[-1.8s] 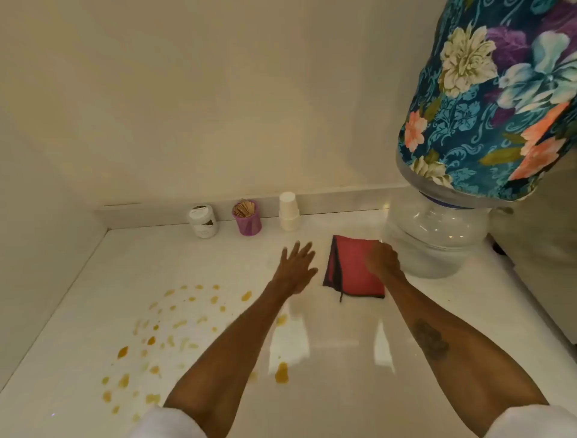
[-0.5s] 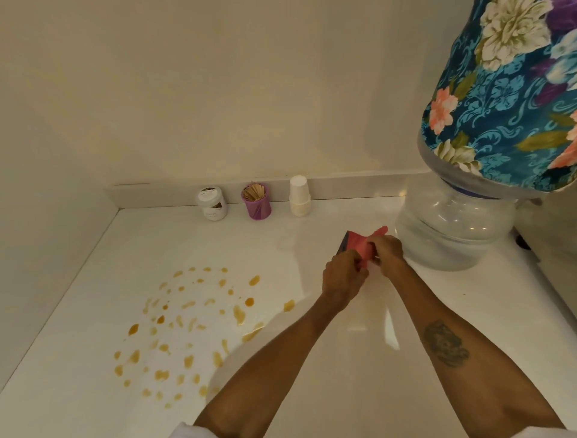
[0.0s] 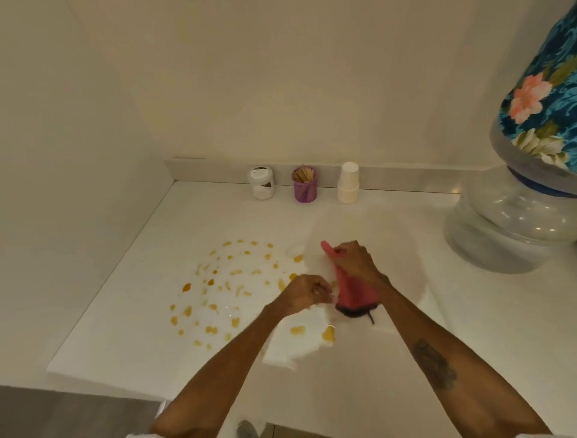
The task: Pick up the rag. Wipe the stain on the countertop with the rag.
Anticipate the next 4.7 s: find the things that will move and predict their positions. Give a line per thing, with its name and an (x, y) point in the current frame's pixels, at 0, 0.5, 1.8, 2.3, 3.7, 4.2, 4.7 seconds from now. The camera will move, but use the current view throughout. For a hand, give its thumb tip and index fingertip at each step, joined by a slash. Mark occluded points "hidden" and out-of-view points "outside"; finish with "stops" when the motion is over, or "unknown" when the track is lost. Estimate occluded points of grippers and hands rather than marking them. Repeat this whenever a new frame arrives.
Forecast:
red rag with dark trim: (352, 285) (344, 277) (319, 271) (303, 240) (234, 247) (253, 257) (207, 324)
left hand: (334, 297)/(328, 295) (180, 296)/(169, 284) (150, 311)/(145, 294) (150, 308)/(145, 293) (148, 307)/(147, 289) (146, 306)/(143, 291) (144, 310)/(140, 295)
right hand: (328, 244)/(338, 265) (322, 253)/(318, 255) (304, 277)/(290, 261) (281, 236)/(276, 220) (212, 252)/(203, 239) (236, 261)/(224, 249) (196, 339)/(178, 330)

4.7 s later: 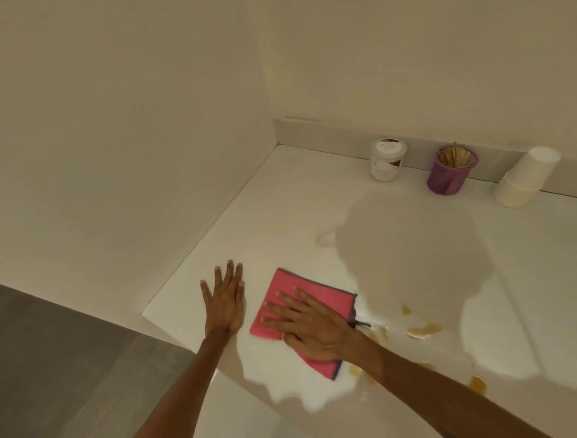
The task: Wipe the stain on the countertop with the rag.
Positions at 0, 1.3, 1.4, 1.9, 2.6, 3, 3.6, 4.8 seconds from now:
red rag with dark trim: (305, 321) (340, 346) (347, 370) (410, 313) (501, 340) (438, 385) (466, 279) (337, 333)
left hand: (239, 283)/(236, 264) (264, 291)/(256, 270) (264, 292)/(256, 271) (266, 292)/(257, 271) (267, 292)/(258, 272) (266, 293)/(257, 272) (267, 292)/(258, 271) (258, 297)/(255, 278)
right hand: (292, 336)/(273, 318) (313, 349)/(304, 318) (326, 379)/(314, 344) (381, 301)/(389, 274) (459, 326)/(456, 293) (421, 392)/(399, 354) (431, 269)/(431, 241) (313, 344)/(299, 313)

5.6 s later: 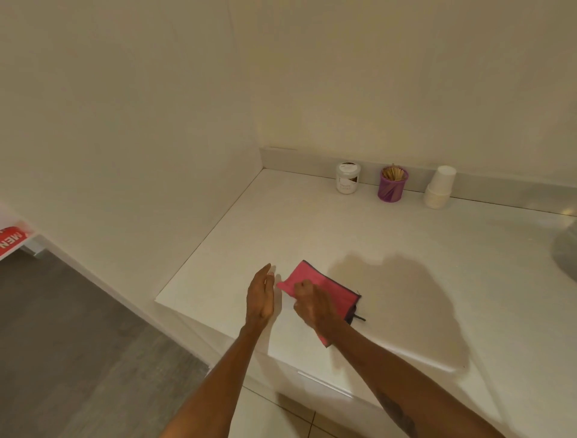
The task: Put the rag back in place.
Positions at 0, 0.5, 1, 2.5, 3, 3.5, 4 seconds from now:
red rag with dark trim: (321, 298) (332, 261) (366, 239) (431, 228) (501, 239) (532, 250) (536, 247)
left hand: (269, 273)/(270, 266) (303, 256)/(314, 264) (349, 235)/(345, 233) (417, 216)/(410, 201) (486, 223)/(483, 208) (511, 234)/(505, 217) (479, 227)/(482, 216)
right hand: (297, 293)/(296, 284) (334, 241)/(337, 244) (384, 219)/(381, 215) (457, 223)/(450, 204) (533, 233)/(528, 216) (547, 238)/(560, 221) (510, 251)/(515, 239)

